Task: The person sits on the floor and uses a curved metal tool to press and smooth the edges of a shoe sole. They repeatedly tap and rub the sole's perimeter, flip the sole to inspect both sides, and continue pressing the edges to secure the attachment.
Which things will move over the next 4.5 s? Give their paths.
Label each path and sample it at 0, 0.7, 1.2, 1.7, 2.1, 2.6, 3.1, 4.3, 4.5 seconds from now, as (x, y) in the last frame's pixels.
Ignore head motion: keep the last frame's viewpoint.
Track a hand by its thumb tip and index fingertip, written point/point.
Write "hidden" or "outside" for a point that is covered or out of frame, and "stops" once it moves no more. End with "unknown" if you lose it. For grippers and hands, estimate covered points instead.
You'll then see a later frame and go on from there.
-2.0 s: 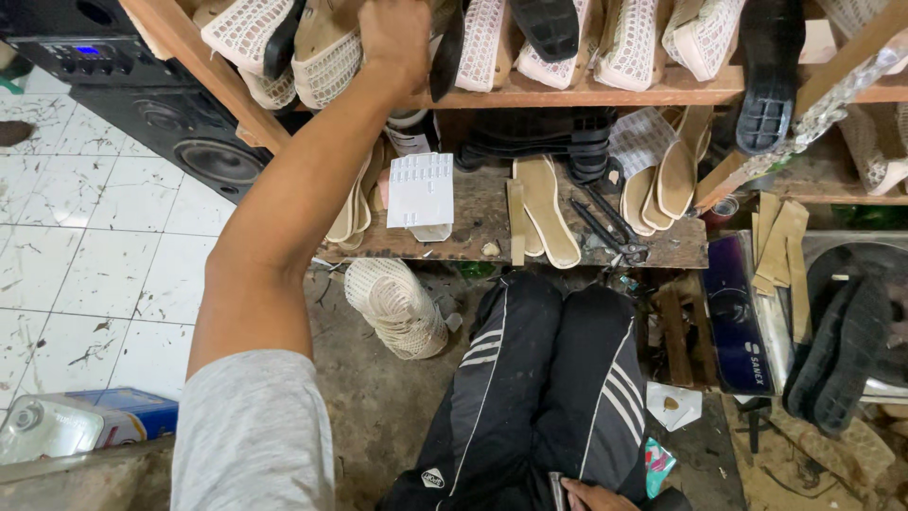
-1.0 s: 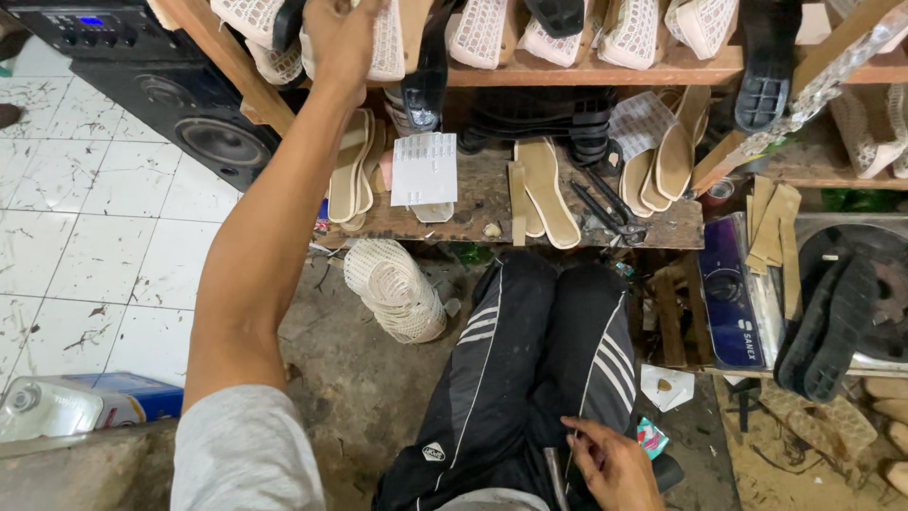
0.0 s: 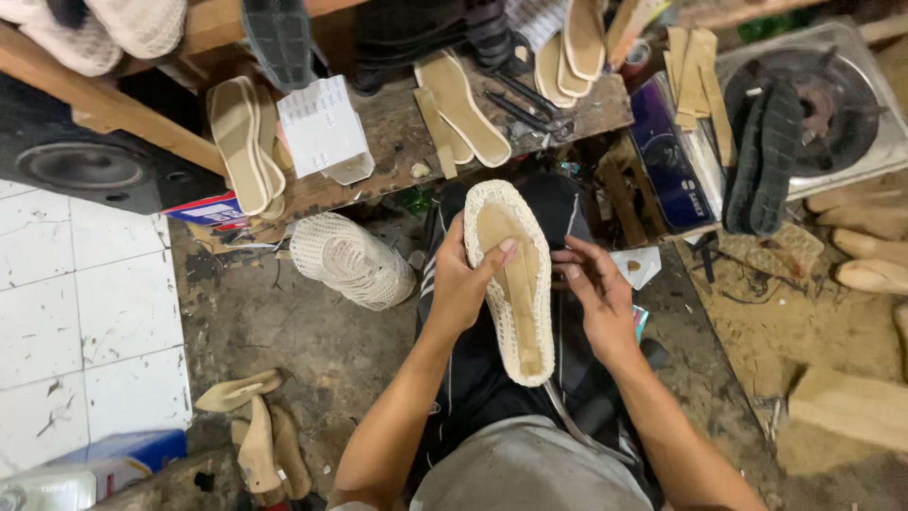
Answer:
cream woven shoe on a wooden last: (511, 281) (496, 290) (487, 295) (483, 296) (486, 296) (507, 292) (510, 290) (438, 226) (445, 224)
black rubber sole: outside outside outside outside outside outside outside (614, 137) (615, 136)
black rubber sole: (776, 156) (776, 156) (764, 138) (792, 140) (791, 145) (787, 158) stops
black rubber sole: (745, 159) (745, 159) (740, 132) (738, 150) stops
left hand: (509, 245)/(496, 212) (479, 239)/(472, 209) (472, 244)/(470, 221) (468, 247)/(466, 222) (468, 246)/(467, 223) (452, 223)/(449, 197) (475, 241)/(475, 216) (423, 227)/(385, 180) (442, 224)/(398, 167)
right hand: (566, 273)/(558, 248) (707, 205)/(708, 192) (714, 158)/(780, 125) (759, 171)/(796, 144) (713, 153)/(752, 129) (638, 37)/(641, 6) outside (638, 157)/(580, 143) (641, 155)/(580, 132)

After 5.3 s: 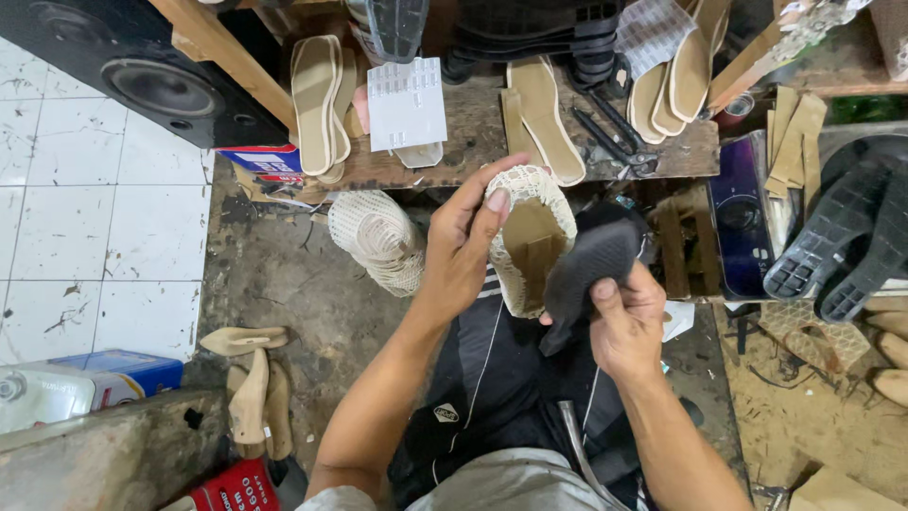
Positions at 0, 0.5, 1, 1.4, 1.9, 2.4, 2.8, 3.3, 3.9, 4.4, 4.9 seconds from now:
cream woven shoe on a wooden last: (529, 238) (523, 228) (524, 228) (524, 230) (524, 231) (523, 234) (486, 226) (469, 221) (463, 231) (465, 238) (549, 288)
black rubber sole: (589, 281) (554, 272) (552, 272) (551, 274) (550, 276) (546, 279) (494, 266) (473, 261) (468, 262) (474, 268) (576, 312)
left hand: (499, 195)/(523, 161) (545, 229)/(537, 172) (546, 224)/(537, 172) (541, 222)/(537, 178) (542, 222)/(534, 183) (536, 228)/(535, 191) (471, 203)/(476, 173) (442, 193)/(448, 167) (433, 202)/(440, 177) (482, 260)/(433, 182) (495, 332)/(457, 296)
right hand: (604, 278)/(583, 253) (568, 273)/(556, 255) (568, 270)/(553, 256) (567, 271)/(551, 259) (569, 274)/(553, 262) (561, 276)/(548, 272) (510, 278)/(496, 288) (495, 268)/(497, 291) (491, 272)/(496, 292) (493, 274)/(493, 282) (624, 338)/(641, 307)

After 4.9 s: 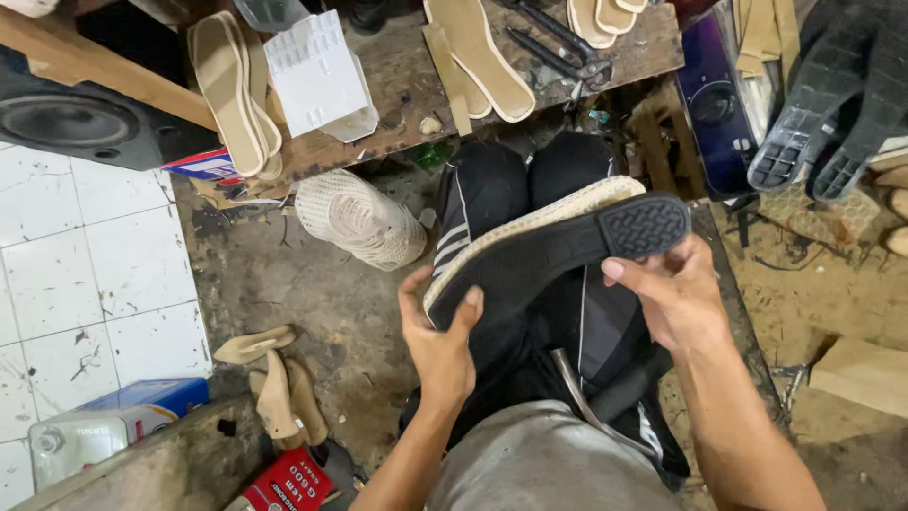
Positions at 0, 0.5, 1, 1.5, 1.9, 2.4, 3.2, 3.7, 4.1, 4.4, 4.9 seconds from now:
cream woven shoe on a wooden last: (525, 234) (542, 299) (546, 303) (545, 302) (545, 301) (541, 297) (530, 234) (500, 227) (498, 224) stops
black rubber sole: (556, 253) (551, 344) (547, 333) (546, 331) (548, 331) (547, 341) (536, 283) (505, 266) (501, 259) (501, 248) (500, 250)
left hand: (479, 291)/(434, 263) (531, 345)/(512, 300) (533, 321)/(516, 290) (534, 322)/(513, 293) (546, 314)/(517, 253) (568, 310)/(544, 238) (555, 292)/(551, 232) (515, 278)/(509, 221) (504, 269)/(488, 225) (481, 252)/(460, 211) (489, 252)/(460, 214)
right hand: (609, 269)/(621, 233) (562, 338)/(588, 290) (556, 328)/(579, 283) (554, 328)/(580, 278) (565, 329)/(584, 201) (556, 359)/(599, 246) (557, 281)/(576, 255) (516, 272)/(543, 239) (503, 264)/(529, 217) (514, 258)/(524, 225) (511, 251)/(521, 228)

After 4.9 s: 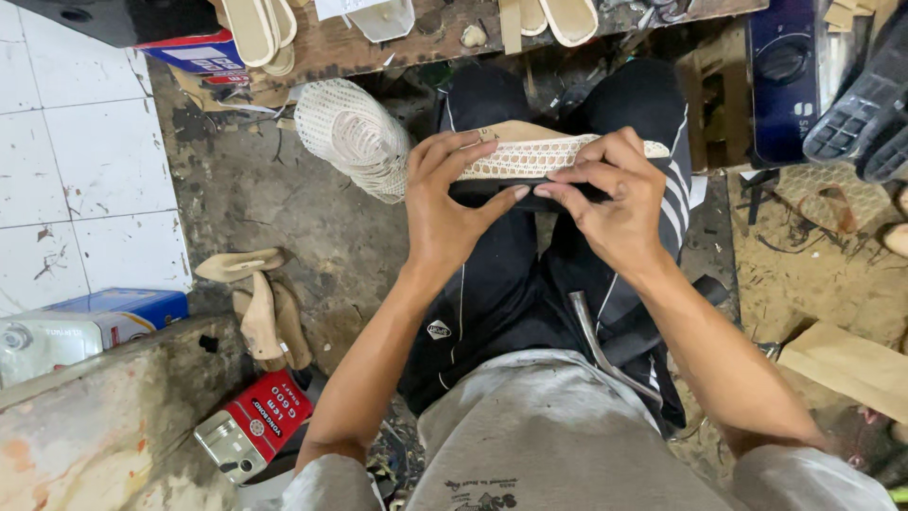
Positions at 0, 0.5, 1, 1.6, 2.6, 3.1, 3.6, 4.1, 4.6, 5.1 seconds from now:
cream woven shoe on a wooden last: (532, 156) (539, 161) (530, 165) (522, 166) (523, 168) (516, 146) (576, 136) (547, 155) (582, 163) (559, 156)
black rubber sole: (528, 192) (548, 192) (533, 200) (528, 201) (530, 199) (520, 170) (564, 172) (534, 201) (563, 218) (538, 215)
left hand: (515, 192)/(493, 146) (551, 199)/(552, 147) (581, 195)/(581, 146) (589, 192)/(598, 139) (606, 196)/(614, 149) (598, 142)/(603, 98) (531, 183)/(522, 117) (523, 211)/(511, 154) (553, 228)/(558, 184) (528, 220)/(526, 169)
right hand: (538, 195)/(555, 171) (598, 190)/(618, 163) (606, 189)/(618, 170) (613, 192)/(613, 172) (616, 200)/(633, 151) (601, 146)/(623, 88) (551, 177)/(600, 106) (531, 209)/(532, 179) (561, 227)/(575, 208) (548, 219)/(562, 201)

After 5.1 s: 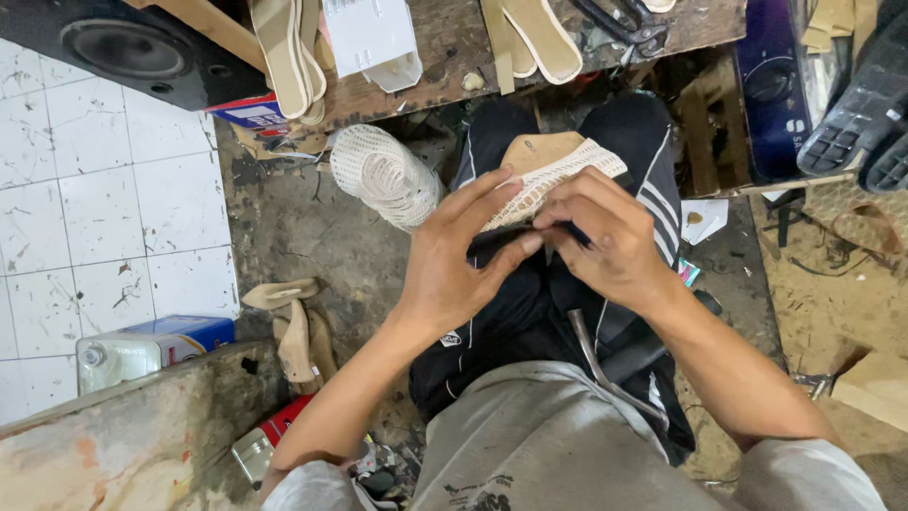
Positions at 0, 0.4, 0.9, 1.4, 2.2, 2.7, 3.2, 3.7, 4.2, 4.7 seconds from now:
cream woven shoe on a wooden last: (543, 177) (559, 177) (530, 178) (512, 182) (517, 188) (524, 180) (521, 184) (531, 184) (537, 183) (541, 186)
black rubber sole: (528, 231) (540, 229) (527, 208) (518, 214) (517, 216) (525, 208) (523, 210) (535, 211) (540, 214) (545, 219)
left hand: (518, 236)/(512, 189) (542, 232)/(535, 194) (472, 217)/(474, 180) (540, 218)/(534, 202) (555, 216)/(538, 204) (564, 207)/(549, 193) (541, 218)/(525, 210) (551, 216)/(534, 210) (534, 230)/(527, 209) (538, 227)/(524, 221)
right hand: (540, 237)/(548, 218) (557, 229)/(565, 213) (572, 232)/(586, 140) (583, 215)/(594, 188) (598, 221)/(604, 196) (593, 207)/(593, 138) (560, 215)/(573, 198) (565, 207)/(584, 196) (569, 221)/(570, 202) (561, 220)/(573, 208)

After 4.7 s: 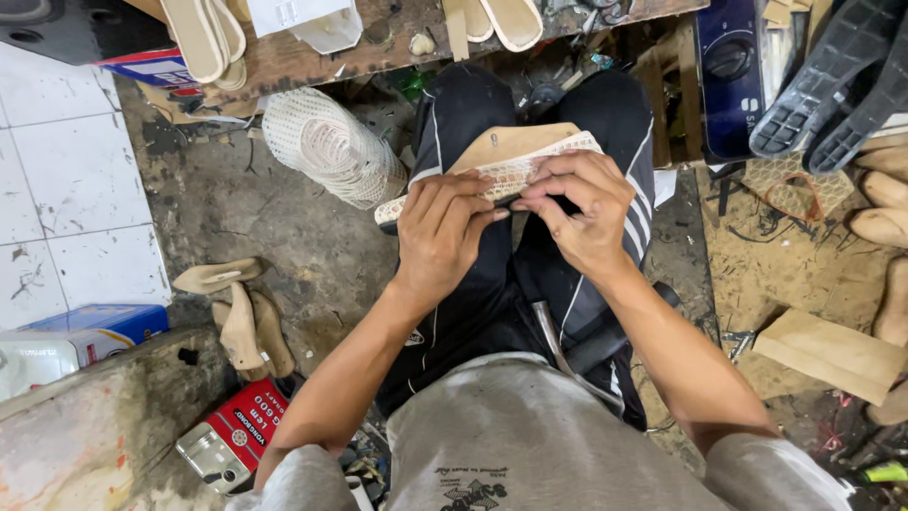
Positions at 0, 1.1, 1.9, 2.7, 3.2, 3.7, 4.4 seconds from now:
cream woven shoe on a wooden last: (499, 168) (502, 165) (520, 168) (523, 171) (525, 182) (523, 178) (488, 221)
black rubber sole: (504, 203) (493, 198) (511, 210) (526, 211) (522, 217) (510, 221) (495, 225)
left hand: (497, 211)/(482, 207) (481, 216)/(465, 178) (478, 231)/(475, 175) (496, 234)/(490, 187) (484, 231)/(482, 191) (472, 210)/(470, 184) (414, 135)/(495, 113)
right hand: (520, 203)/(533, 191) (506, 195)/(516, 181) (489, 225)/(489, 213) (500, 222)/(520, 175) (499, 231)/(484, 161) (509, 222)/(466, 124) (513, 275)/(519, 200)

